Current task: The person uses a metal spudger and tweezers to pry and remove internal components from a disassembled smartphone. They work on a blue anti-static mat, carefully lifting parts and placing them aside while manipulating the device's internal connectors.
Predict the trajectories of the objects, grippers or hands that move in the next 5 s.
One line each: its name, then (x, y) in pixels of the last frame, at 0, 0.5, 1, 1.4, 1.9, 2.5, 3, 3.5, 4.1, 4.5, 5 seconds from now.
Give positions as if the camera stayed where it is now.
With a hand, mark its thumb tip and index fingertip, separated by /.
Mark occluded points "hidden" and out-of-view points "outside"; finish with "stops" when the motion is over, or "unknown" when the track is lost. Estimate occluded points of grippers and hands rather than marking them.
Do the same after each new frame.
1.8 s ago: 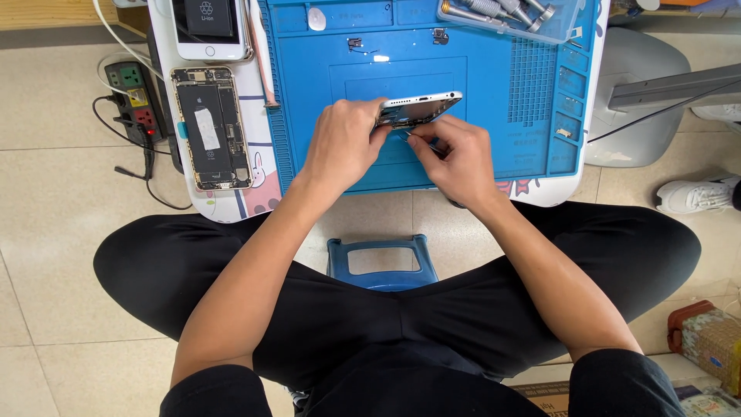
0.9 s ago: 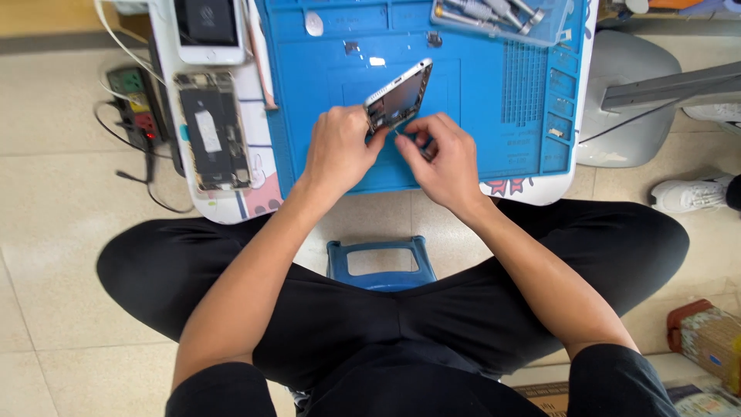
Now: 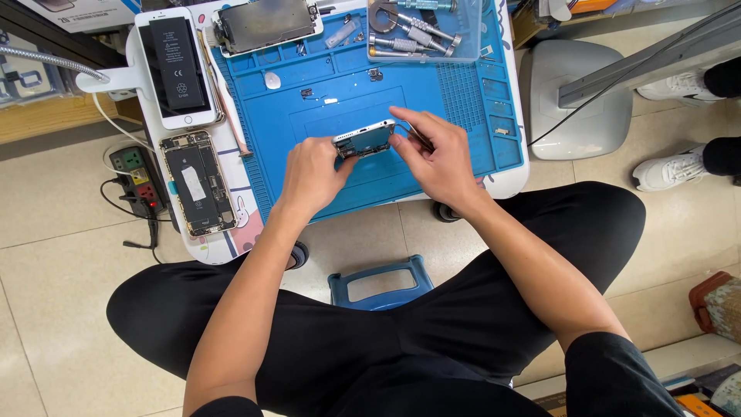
opened silver phone housing: (365, 140) (361, 141) (356, 136) (356, 128) (352, 124) (355, 127) (353, 130) (362, 144) (361, 137) stops
curved metal tweezers: (415, 138) (408, 140) (399, 138) (427, 104) (424, 104) (416, 107) (403, 115) (435, 73) (412, 64) (386, 73) (383, 73)
left hand: (348, 155)/(341, 167) (356, 144)/(365, 127) (350, 134)/(361, 127) (352, 119)/(363, 103) (356, 120)/(356, 104) (354, 128)/(352, 102) (353, 132)/(352, 109) (358, 147)/(362, 140) (354, 139)/(356, 131) stops
right hand: (393, 134)/(388, 112) (388, 133)/(380, 131) (382, 133)/(371, 130) (423, 106)/(415, 90) (419, 111)/(402, 100) (404, 123)/(404, 122) (397, 130)/(402, 132) (413, 77)/(415, 82) (390, 66)/(387, 73) (368, 67)/(368, 72) (364, 67)/(364, 73)

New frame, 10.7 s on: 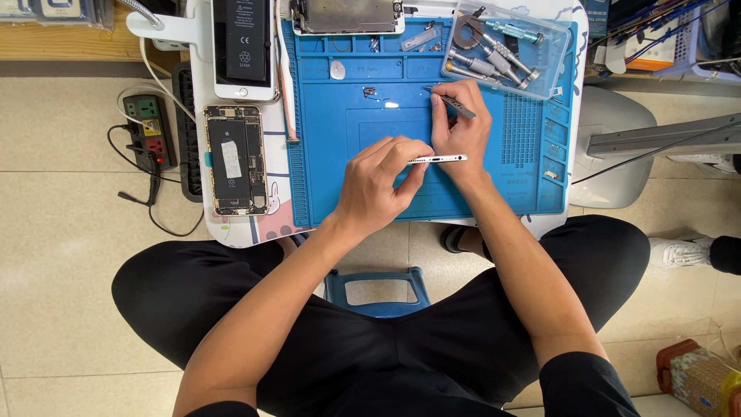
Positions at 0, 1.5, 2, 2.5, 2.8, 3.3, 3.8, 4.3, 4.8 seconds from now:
curved metal tweezers: (452, 103) (448, 108) (446, 109) (447, 108) (450, 107) (457, 103) (453, 100) (457, 99) (466, 98)

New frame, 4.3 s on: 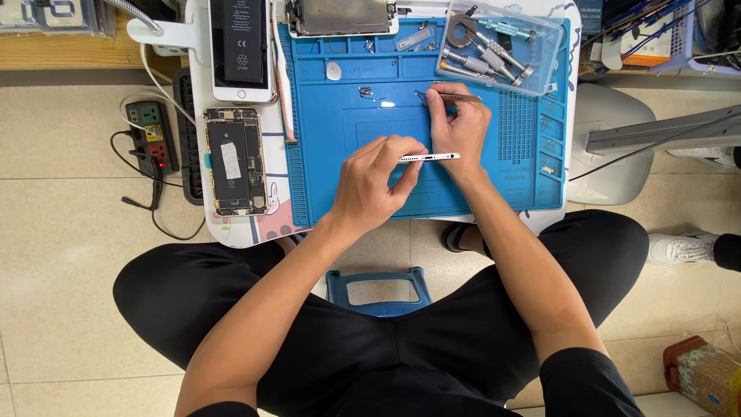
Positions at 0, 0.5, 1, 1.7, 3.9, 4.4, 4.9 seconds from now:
opened silver phone housing: (428, 158) (432, 158) (429, 147) (439, 161) (441, 139) (441, 140) (446, 144)
curved metal tweezers: (452, 97) (460, 96) (533, 131) (507, 160) hidden hidden hidden
left hand: (419, 158)/(422, 150) (419, 170)/(433, 151) (417, 123)/(435, 128) (432, 157)/(445, 162) (421, 132)/(421, 127) (421, 127)/(420, 123) (432, 133)/(431, 130)
right hand: (432, 89)/(429, 94) (441, 89)/(435, 93) (497, 124)/(490, 127) (471, 163)/(462, 164) unknown

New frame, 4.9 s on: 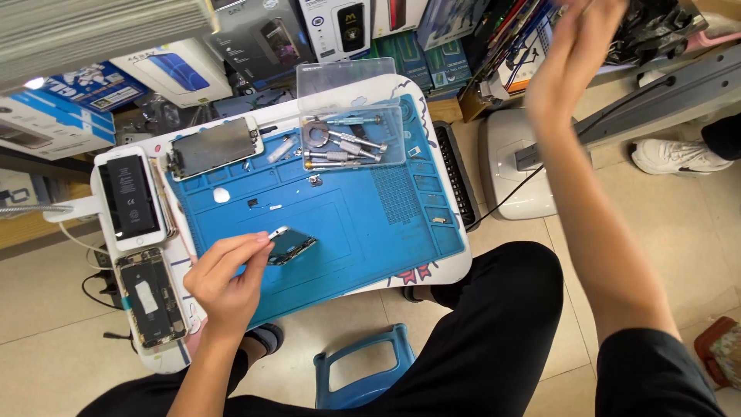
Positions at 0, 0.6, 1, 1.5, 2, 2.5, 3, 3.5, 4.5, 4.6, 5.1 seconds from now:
opened silver phone housing: (288, 246) (264, 258) (268, 256) (270, 248) (265, 256) (261, 258) (261, 259) (262, 258) (273, 241) (278, 239) (291, 225)
curved metal tweezers: hidden (376, 215) (388, 206) (336, 251) (335, 265) (330, 272) (328, 276) (330, 277) (368, 237) (370, 241) (346, 242)
left hand: (271, 241)/(268, 240) (259, 249)/(260, 251) (269, 245)/(267, 247) (277, 243)/(272, 245) (279, 244)/(275, 246) (280, 245)/(276, 247) (281, 246)/(276, 247) (283, 247)/(278, 248) (276, 237)/(266, 223) (279, 238)/(268, 222) (293, 244)/(292, 237)

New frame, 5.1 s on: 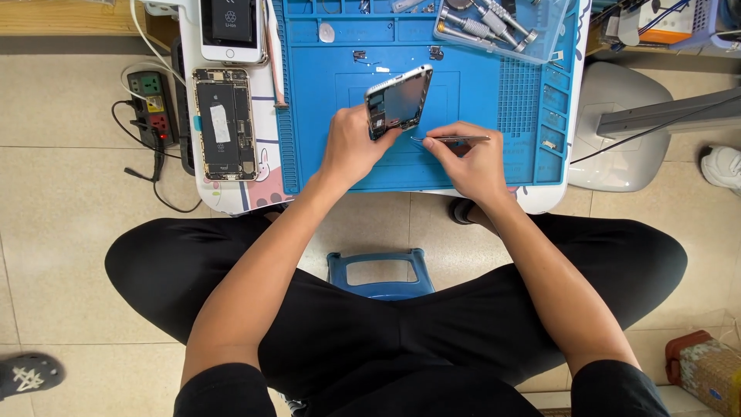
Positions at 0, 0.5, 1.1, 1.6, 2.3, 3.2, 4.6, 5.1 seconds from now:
curved metal tweezers: (454, 139) (446, 135) (444, 135) (445, 134) (444, 136) (440, 146) (440, 142) (445, 137)
left hand: (390, 125)/(393, 116) (393, 125)/(387, 135) (396, 126)/(389, 135) (394, 126)/(387, 135) (398, 125)/(379, 139) (398, 125)/(377, 139) (398, 128)/(382, 132) (399, 128)/(388, 128)
right hand: (427, 139)/(427, 135) (422, 132)/(421, 130) (420, 132)/(420, 129) (421, 132)/(422, 128) (420, 132)/(420, 130) (417, 131)/(411, 133) (417, 134)/(417, 138) (421, 131)/(420, 133)

